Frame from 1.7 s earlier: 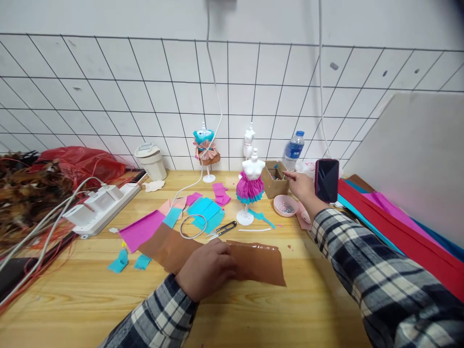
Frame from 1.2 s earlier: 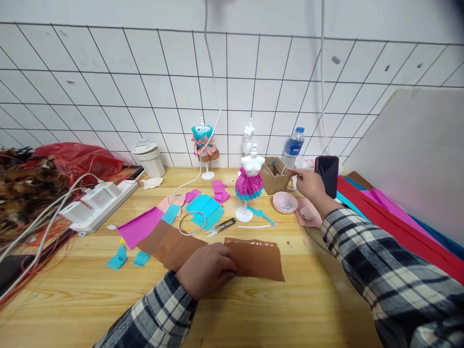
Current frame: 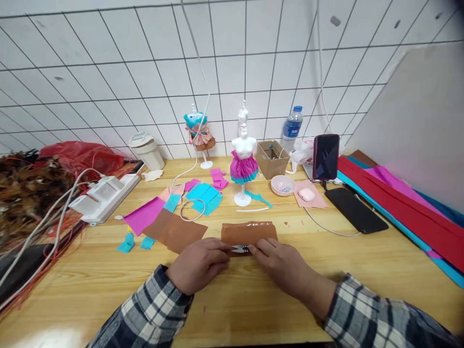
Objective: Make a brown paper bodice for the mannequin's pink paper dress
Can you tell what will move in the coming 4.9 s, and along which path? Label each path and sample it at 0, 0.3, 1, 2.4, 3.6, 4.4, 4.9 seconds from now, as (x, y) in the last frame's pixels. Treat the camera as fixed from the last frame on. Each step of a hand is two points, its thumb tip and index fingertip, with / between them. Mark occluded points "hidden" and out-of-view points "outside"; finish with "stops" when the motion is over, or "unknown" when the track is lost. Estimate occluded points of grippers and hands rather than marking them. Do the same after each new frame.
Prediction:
black thread snips: (244, 249) (253, 249) stops
left hand: (226, 264)/(232, 264) (218, 238)/(222, 235) (233, 225)/(232, 225) (231, 227)/(236, 230) (225, 228)/(237, 231) (224, 230)/(234, 231) (225, 231)/(231, 231)
right hand: (261, 257)/(251, 249) (264, 234)/(256, 224) (265, 224)/(265, 225) (272, 227)/(269, 228) (276, 226)/(274, 228) (279, 227)/(263, 221) (262, 235)/(249, 231)

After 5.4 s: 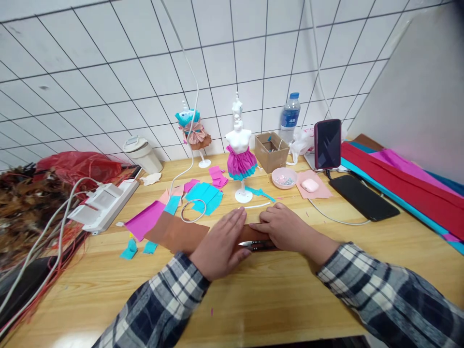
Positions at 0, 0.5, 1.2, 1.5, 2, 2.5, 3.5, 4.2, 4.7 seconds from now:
brown paper strip: (250, 234) (258, 233) (262, 233) (262, 233) (263, 232) (253, 235) (253, 240) (246, 253) (246, 242)
black thread snips: (255, 245) (255, 245) (255, 245) (255, 245) (255, 245) (259, 244) (279, 211) (284, 209) (284, 209)
left hand: (245, 248)/(247, 214) (249, 255)/(251, 223) (250, 259)/(249, 224) (250, 259)/(250, 223) (248, 256)/(250, 221) (232, 223)/(229, 225) (233, 237)/(229, 233) (234, 233)/(232, 225) (232, 228)/(231, 227)
right hand: (264, 232)/(250, 227) (273, 228)/(262, 225) (290, 227)/(273, 225) (296, 227)/(279, 225) (303, 219)/(284, 214) (269, 247)/(266, 243) (282, 216)/(276, 210) (245, 236)/(247, 232) (248, 237)/(242, 226)

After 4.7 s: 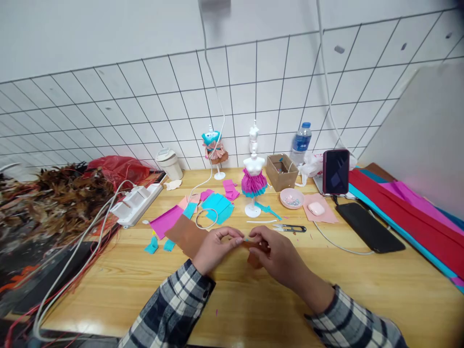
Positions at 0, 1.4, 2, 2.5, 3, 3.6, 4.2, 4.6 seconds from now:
brown paper strip: (253, 253) (265, 223) (264, 215) (269, 229) (267, 218) (268, 219) (271, 220) (271, 225)
white mannequin with pink paper skirt: (254, 184) (254, 184) (252, 185) (261, 213) (261, 209) (259, 215) (262, 222) (260, 225)
left hand: (242, 239)/(241, 238) (223, 186)/(225, 181) (259, 181)/(264, 178) (265, 207)/(265, 203) (275, 216)/(276, 196) (267, 209)/(273, 190) (272, 217)/(276, 197) (260, 199)/(271, 192)
right hand: (255, 249)/(251, 238) (273, 214)/(267, 217) (266, 211)/(261, 203) (266, 204)/(269, 202) (269, 199)/(273, 196) (274, 201)/(273, 195) (271, 204)/(271, 194) (269, 208)/(267, 197)

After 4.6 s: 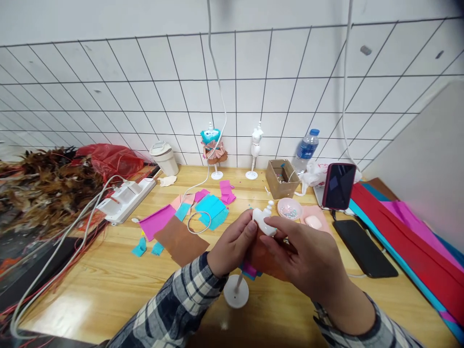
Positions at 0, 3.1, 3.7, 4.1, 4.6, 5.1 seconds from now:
brown paper strip: (267, 257) (257, 257) (271, 278) (268, 264) (266, 261) (269, 245)
white mannequin with pink paper skirt: (255, 247) hidden (236, 220) (237, 210) (239, 209) (241, 205)
right hand: (267, 238)/(266, 225) (265, 225)/(259, 226) (275, 249)/(272, 252) (279, 245)/(273, 248) (279, 243)/(273, 243) (284, 262)/(276, 260)

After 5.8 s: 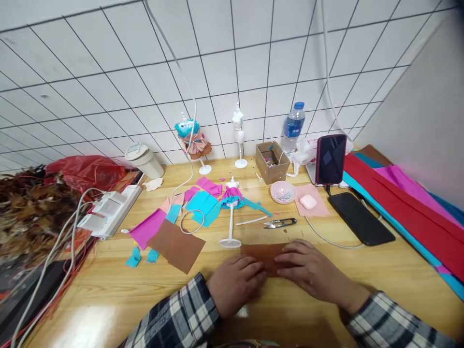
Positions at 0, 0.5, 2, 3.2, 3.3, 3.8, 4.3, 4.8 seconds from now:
brown paper strip: (267, 259) (264, 261) (252, 267) (248, 253) (248, 252) (237, 253) (243, 262) (243, 262)
white mannequin with pink paper skirt: (232, 198) (231, 199) (234, 175) stops
thin white tape roll: (191, 221) (191, 221) (191, 221) (191, 221) (191, 221) (175, 214) (231, 234) (228, 239)
left hand: (261, 294)/(270, 278) (233, 222)/(224, 233) (235, 201)/(232, 195) (196, 238)/(201, 229) (188, 235)/(193, 230) (179, 226)/(180, 224) (236, 250)/(240, 247) (239, 249)/(242, 246)
right hand: (285, 276)/(274, 275) (271, 245)/(270, 243) (259, 272)/(251, 263) (267, 263)/(260, 242) (263, 262)/(256, 248) (251, 251)/(244, 239) (248, 251)/(248, 243) (246, 244)/(245, 244)

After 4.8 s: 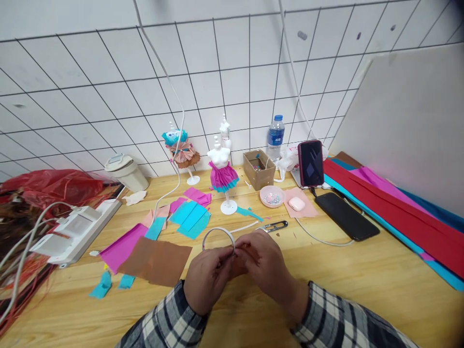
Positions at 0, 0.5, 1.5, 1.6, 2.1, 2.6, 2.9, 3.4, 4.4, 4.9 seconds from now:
thin white tape roll: (218, 245) (218, 244) (206, 242) (208, 248) (213, 256) (215, 255) (203, 249) (192, 234) stops
small white piece of tape: hidden hidden hidden hidden hidden hidden hidden (249, 248) (224, 287) (223, 285)
left hand: (231, 256)/(234, 253) (231, 255)/(234, 252) (204, 259)/(212, 257) (208, 264)/(217, 260) (223, 267)/(225, 263) (223, 271)/(226, 273) (202, 252)/(203, 262) (215, 263)/(219, 253) (214, 274)/(227, 267) (218, 277)/(226, 270)
right hand: (238, 249)/(237, 249) (238, 248)/(237, 248) (265, 231)/(265, 212) (248, 253)/(241, 227) (238, 270)/(237, 267) (233, 272)/(236, 277) (240, 272)/(233, 274) (256, 249)/(246, 239) (235, 283)/(229, 283) (234, 281)/(228, 282)

